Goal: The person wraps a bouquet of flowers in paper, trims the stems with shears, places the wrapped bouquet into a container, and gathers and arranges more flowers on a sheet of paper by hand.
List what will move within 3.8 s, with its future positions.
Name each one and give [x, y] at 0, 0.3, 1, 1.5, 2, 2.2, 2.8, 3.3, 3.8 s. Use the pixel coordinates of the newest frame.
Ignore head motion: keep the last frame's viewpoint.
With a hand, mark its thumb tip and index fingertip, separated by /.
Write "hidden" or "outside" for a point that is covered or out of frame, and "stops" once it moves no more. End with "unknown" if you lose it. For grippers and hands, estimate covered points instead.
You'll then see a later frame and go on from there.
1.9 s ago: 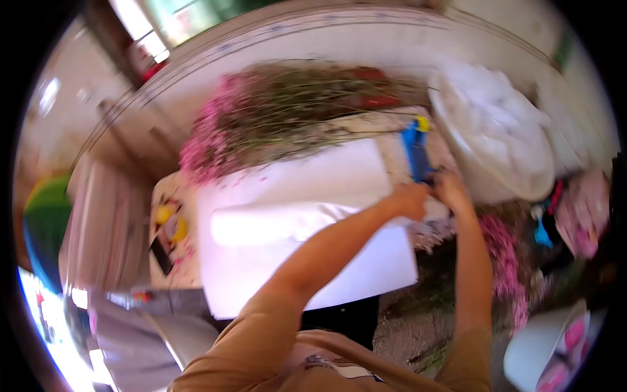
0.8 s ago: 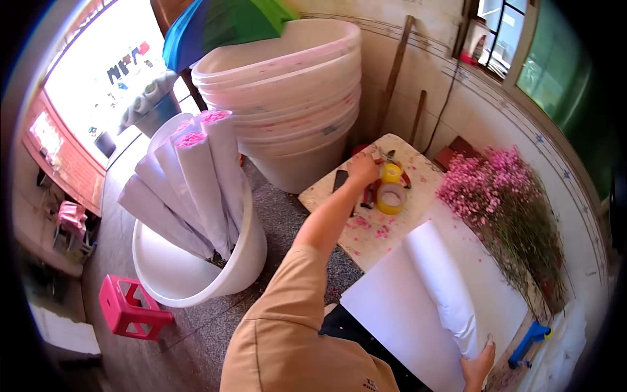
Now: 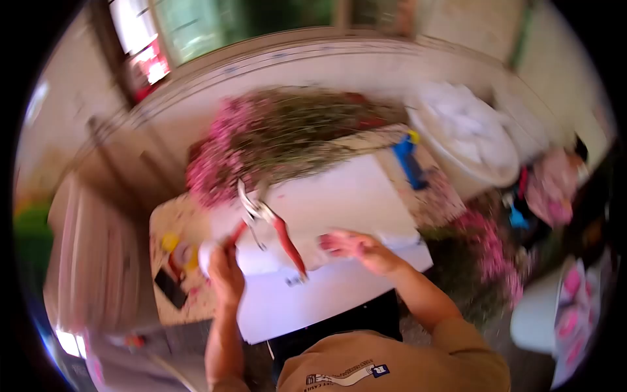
bouquet wrapped in white paper: [309, 249] [309, 249] [319, 232] [325, 231] [332, 231] [334, 229] [336, 236] [292, 236] [284, 238]
red-handled pruning shears: [260, 218] [412, 255] [467, 255] [468, 249] [468, 254] [472, 239] [421, 251] [166, 234] [167, 235]
left hand: [232, 247]/[232, 238] [386, 267]/[393, 249] [395, 240]/[399, 221] [396, 237]/[403, 219] [397, 236]/[402, 219] [397, 236]/[402, 219] [401, 263]/[403, 249] [161, 256]/[162, 254] [160, 248]/[160, 246]
right hand: [355, 250]/[328, 232] [424, 258]/[406, 246] [466, 259]/[465, 252] [467, 252]/[465, 242] [466, 254]/[466, 248] [471, 247]/[472, 240] [422, 257]/[412, 240] [353, 258]/[352, 238] [340, 232]/[339, 212]

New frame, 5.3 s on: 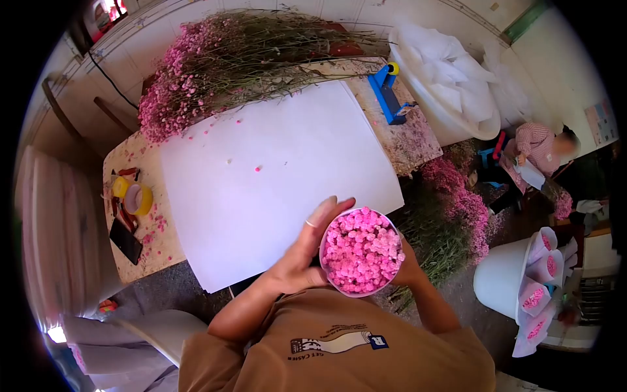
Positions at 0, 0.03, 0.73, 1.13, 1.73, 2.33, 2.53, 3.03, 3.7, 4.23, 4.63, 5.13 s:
bouquet wrapped in white paper: [362, 252] [358, 253] [340, 267] [336, 257] [161, 233] hidden hidden [109, 352] stops
bunch of pink flower stems: hidden hidden hidden hidden hidden hidden hidden [203, 101] [191, 89] [204, 110] stops
left hand: [343, 276]/[344, 208] [330, 267]/[332, 198] [330, 245]/[337, 239] [254, 301]/[262, 299] [200, 268]/[176, 182] unknown
right hand: [368, 279]/[380, 227] [366, 279]/[378, 228] [358, 281]/[366, 235] [361, 276]/[367, 232] [149, 208]/[155, 107] [253, 162]/[243, 141] [256, 180]/[244, 163] [302, 152]/[298, 141] [279, 27]/[284, 27] [291, 112]/[298, 105] [318, 32]/[318, 29] [303, 7]/[299, 1]

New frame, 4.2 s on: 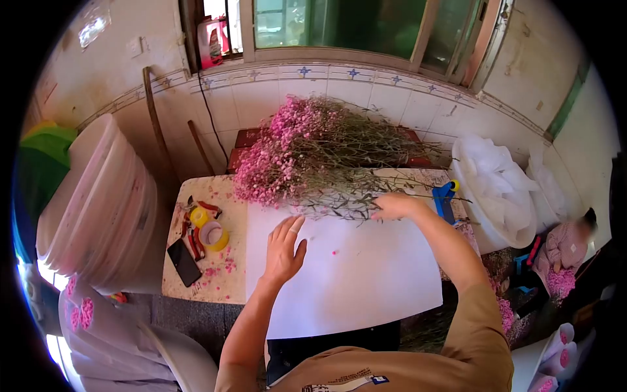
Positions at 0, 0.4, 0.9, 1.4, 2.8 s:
bunch of pink flower stems: hidden hidden [324, 120] [322, 109] [271, 92]
left hand: [304, 241]/[303, 218] [321, 222]/[317, 203] [317, 221]/[316, 205] [314, 221]/[315, 205] [322, 234]/[326, 218]
right hand: [375, 215]/[380, 209] [403, 145]/[403, 142] [396, 120]/[393, 113] [411, 65]/[410, 66] [541, 173]/[532, 163]

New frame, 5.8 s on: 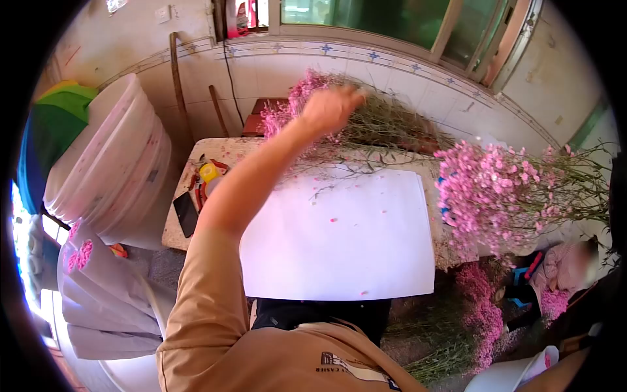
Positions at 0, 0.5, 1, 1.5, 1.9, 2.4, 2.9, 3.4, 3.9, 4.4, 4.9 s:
bunch of pink flower stems: hidden [354, 205] [338, 245] [338, 242] [334, 246] [327, 240] [331, 245] stops

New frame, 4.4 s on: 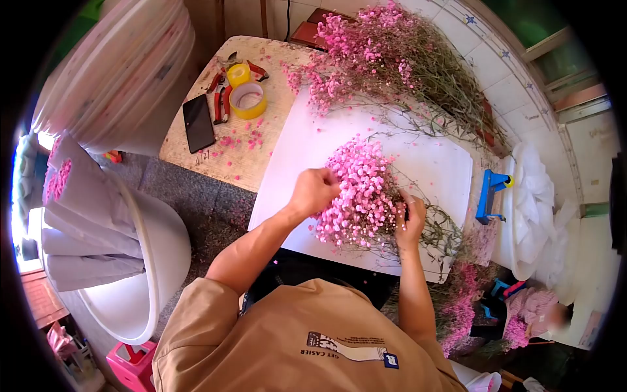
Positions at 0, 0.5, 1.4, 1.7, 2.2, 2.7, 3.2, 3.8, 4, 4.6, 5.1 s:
bunch of pink flower stems: [364, 199] [363, 200] [343, 189] stops
bunch of pink flower stems: hidden hidden hidden [426, 44] [413, 31] outside [379, 183] [357, 173] [349, 174] [340, 182] [358, 179]
left hand: [333, 186]/[330, 187] [280, 253]/[284, 231] [366, 202]/[369, 170] [363, 201]/[366, 172] [361, 200]/[365, 172] [386, 201]/[393, 158] [271, 171]/[289, 127] [352, 179]/[361, 164] [334, 180]/[341, 172] [281, 199]/[278, 174] [369, 197]/[369, 169]
right hand: [400, 204]/[403, 192] [401, 202]/[404, 191] [386, 235]/[410, 192] [442, 189]/[453, 163] [495, 93]/[501, 82] unknown

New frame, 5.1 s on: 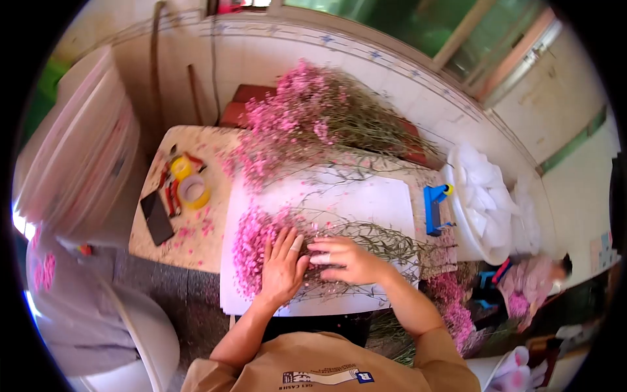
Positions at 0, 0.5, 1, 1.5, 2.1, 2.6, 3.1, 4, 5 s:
bunch of pink flower stems: [289, 165] [289, 165] [289, 165] [289, 165] [289, 165] [289, 165] [289, 165] [289, 165] [281, 148]
bunch of pink flower stems: [318, 122] [318, 122] [307, 107] [302, 91] [351, 101] [339, 171] [326, 219] [290, 245] [297, 246]
left hand: [307, 258]/[300, 235] [305, 256]/[301, 236] [306, 257]/[302, 237] [304, 258]/[302, 238] [324, 170]/[327, 145] [338, 190]/[340, 161] [335, 218]/[336, 218] [295, 251]/[283, 224] [294, 242]/[284, 221]
right hand: [326, 272]/[318, 254] [389, 142]/[385, 127] [400, 103]/[402, 100] [457, 20]/[449, 9] [586, 111]/[582, 92] [468, 240]/[466, 228] [369, 249]/[375, 207] [306, 231]/[292, 217] [364, 161]/[363, 152]

